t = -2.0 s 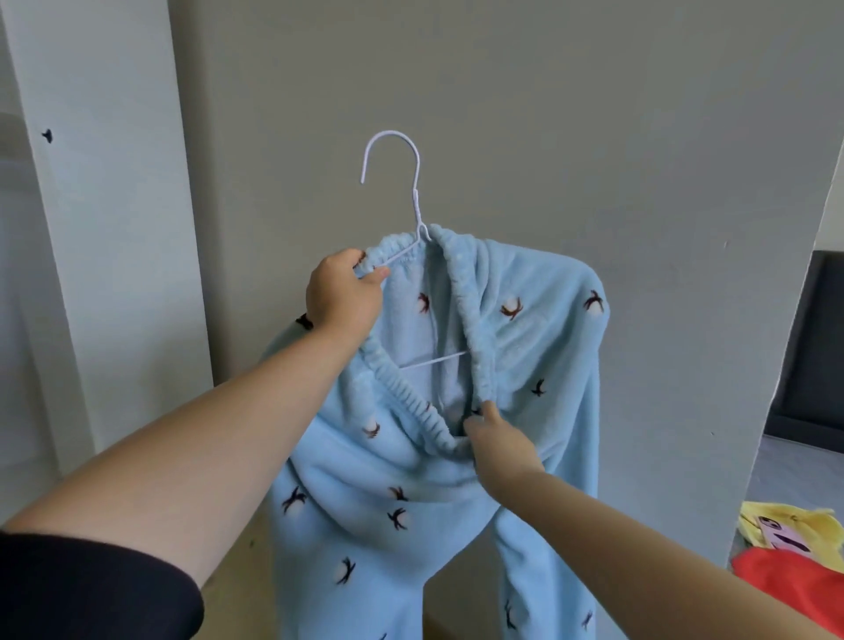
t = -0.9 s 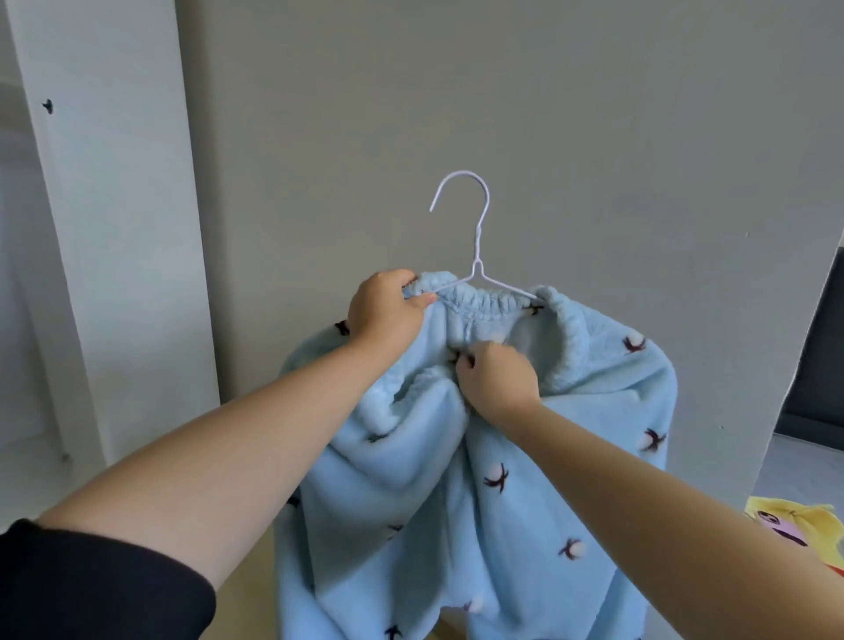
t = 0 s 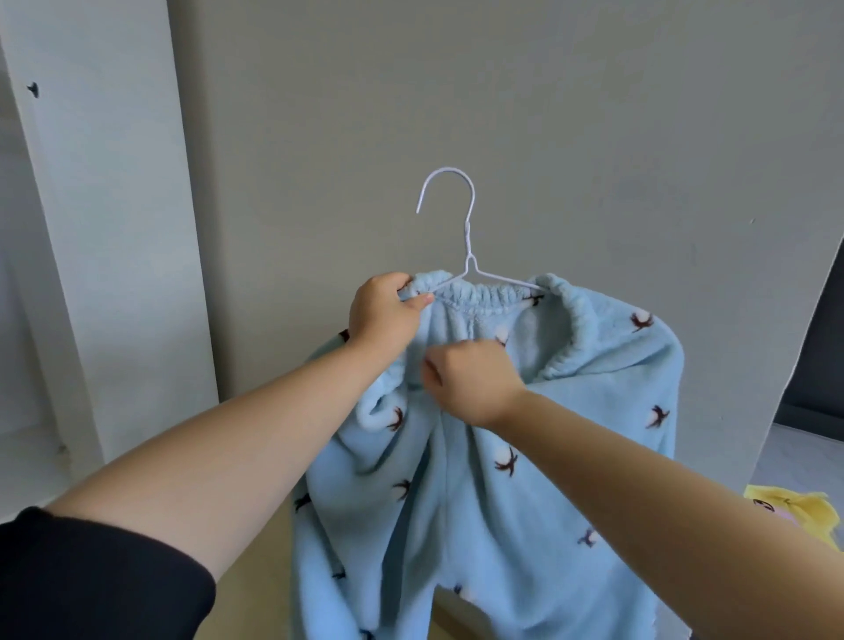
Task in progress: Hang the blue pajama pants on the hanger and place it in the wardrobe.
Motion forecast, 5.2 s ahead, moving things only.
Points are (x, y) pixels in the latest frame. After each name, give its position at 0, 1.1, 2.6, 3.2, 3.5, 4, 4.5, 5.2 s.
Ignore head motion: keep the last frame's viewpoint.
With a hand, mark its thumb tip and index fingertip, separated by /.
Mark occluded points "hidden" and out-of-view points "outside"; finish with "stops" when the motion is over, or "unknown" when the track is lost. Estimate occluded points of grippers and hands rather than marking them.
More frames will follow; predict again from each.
light blue pajama pants: (481, 488) (410, 416) outside outside outside outside outside outside
white wire hanger: (471, 271) (394, 273) outside outside outside outside outside outside
left hand: (426, 292)/(408, 308) (357, 297)/(344, 312) outside outside outside outside outside outside
right hand: (432, 359)/(449, 379) (450, 280)/(456, 290) outside outside outside outside outside outside

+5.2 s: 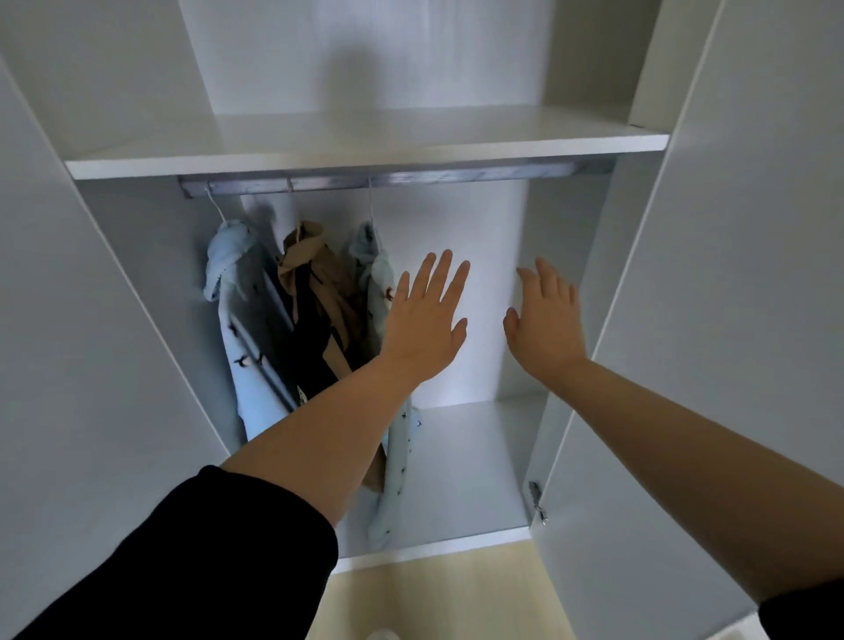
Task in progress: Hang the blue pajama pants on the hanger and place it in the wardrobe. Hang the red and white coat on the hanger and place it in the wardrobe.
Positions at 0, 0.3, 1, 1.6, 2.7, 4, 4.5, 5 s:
left hand: (465, 315)/(459, 258) (570, 364)/(577, 286) unknown
right hand: (511, 306)/(523, 267) (638, 351)/(658, 296) unknown

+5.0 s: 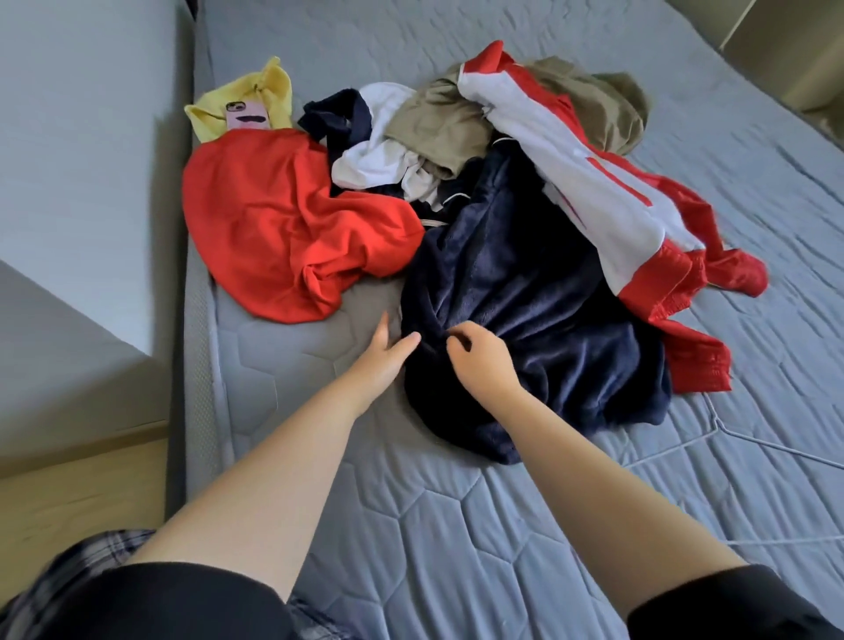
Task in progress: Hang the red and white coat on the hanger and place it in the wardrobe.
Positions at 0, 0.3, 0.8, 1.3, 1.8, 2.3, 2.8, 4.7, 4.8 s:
navy fleece garment: (527, 310) (538, 310) (518, 310) (492, 323) (538, 258) stops
red and white track jacket: (607, 198) (607, 198) (607, 198) (610, 201) (498, 280) (399, 324) (353, 390) (220, 515) (187, 532)
left hand: (417, 335)/(387, 311) (432, 360)/(426, 313) (392, 352)/(405, 336) (386, 363)/(397, 359) (325, 302)/(357, 321) (259, 332)/(290, 334) (257, 360)/(272, 354) (206, 433)/(198, 417) (175, 435)/(214, 452)
right hand: (452, 336)/(445, 334) (503, 317)/(522, 298) (607, 276)/(638, 202) (563, 271)/(573, 264) (427, 275)/(457, 244) (347, 314)/(353, 328) (365, 355)/(365, 347) (221, 346)/(226, 330) (227, 309)/(223, 308)

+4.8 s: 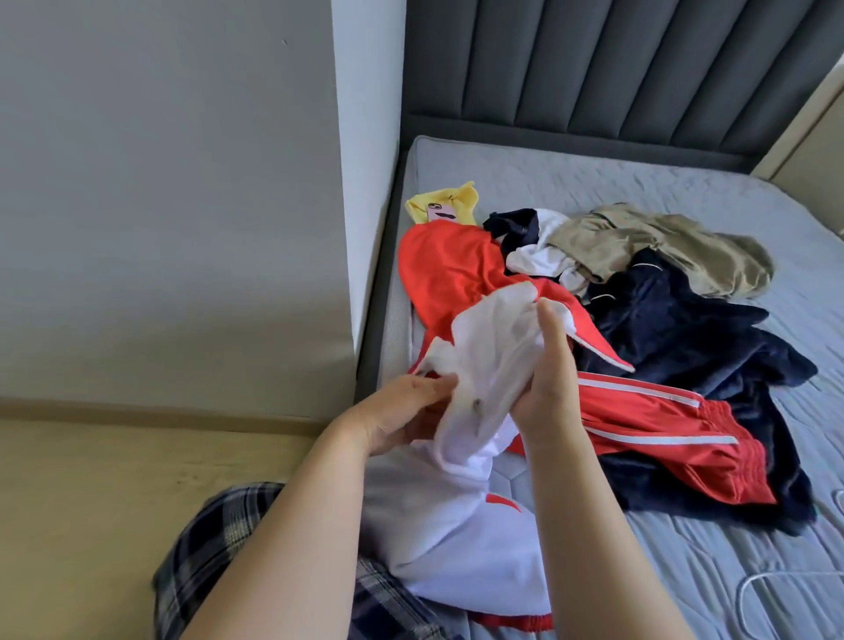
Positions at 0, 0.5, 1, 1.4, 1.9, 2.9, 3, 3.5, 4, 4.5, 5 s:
red and white track jacket: (468, 442) (467, 443) (462, 446) (463, 451) (474, 466) (475, 477) (476, 478) (474, 478) (475, 476) (473, 471) (428, 425)
left hand: (463, 380)/(460, 409) (423, 386)/(416, 372) (386, 352)/(397, 338) (386, 370)/(389, 344) (462, 402)/(459, 421) (410, 400)/(411, 404) (409, 404)/(408, 409) (430, 387)/(424, 389) (440, 391)/(437, 389) (421, 383)/(425, 371) (312, 254)/(330, 245)
right hand: (525, 308)/(509, 310) (519, 342)/(495, 343) (498, 407)/(505, 385) (528, 411)/(517, 415) (533, 383)/(530, 364) (468, 409)/(469, 407) (469, 412)/(469, 412) (457, 412)/(463, 402) (471, 399)/(471, 398) (501, 380)/(486, 374) (419, 250)/(399, 233)

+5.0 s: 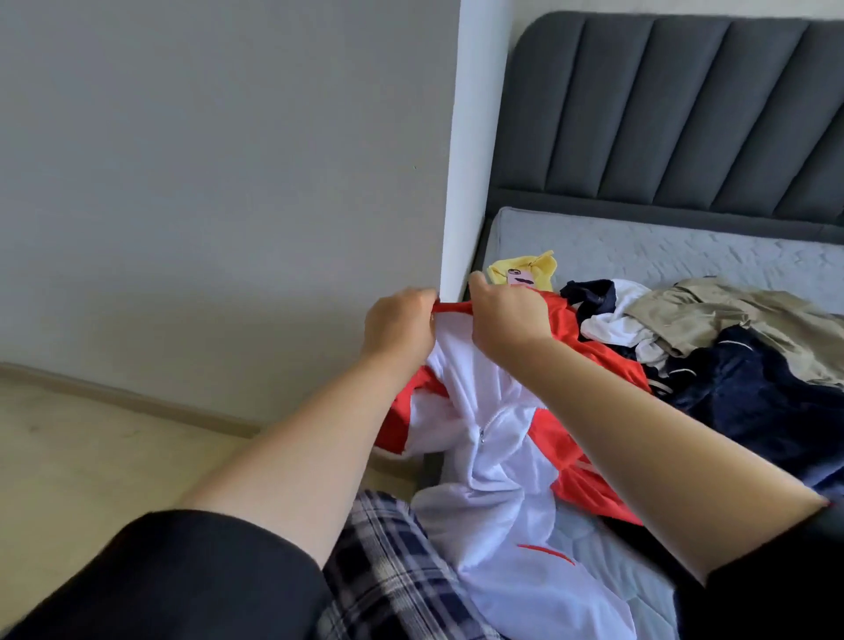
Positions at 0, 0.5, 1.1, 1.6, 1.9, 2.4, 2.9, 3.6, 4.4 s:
red and white track jacket: (494, 462) (319, 222) (85, 202) (158, 249) (184, 247) (208, 190) (482, 36) (584, 531) (557, 514)
left hand: (415, 312)/(429, 306) outside outside outside outside outside unknown
right hand: (498, 315)/(484, 301) outside outside outside outside outside unknown

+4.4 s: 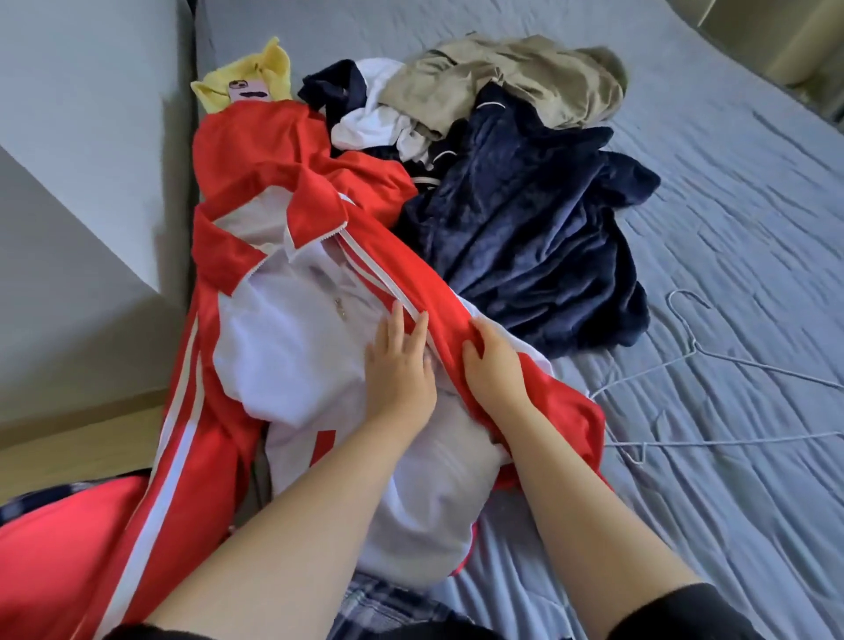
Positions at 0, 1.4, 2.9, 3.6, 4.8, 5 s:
red and white track jacket: (350, 369) (346, 362) (318, 351) (330, 352) (312, 357) (281, 360)
white wire hanger: (696, 383) (518, 160) (351, 266) (349, 262) (281, 204) (256, 206)
left hand: (421, 350)/(420, 306) (386, 398)/(393, 359) (230, 272)/(229, 248) (242, 258)/(245, 270) (176, 276)/(178, 274) (246, 265)/(238, 264)
right hand: (471, 343)/(461, 330) (520, 277)/(501, 293) (397, 255)/(396, 267) (400, 257)/(391, 266) (295, 156)/(307, 182) (262, 161)/(283, 190)

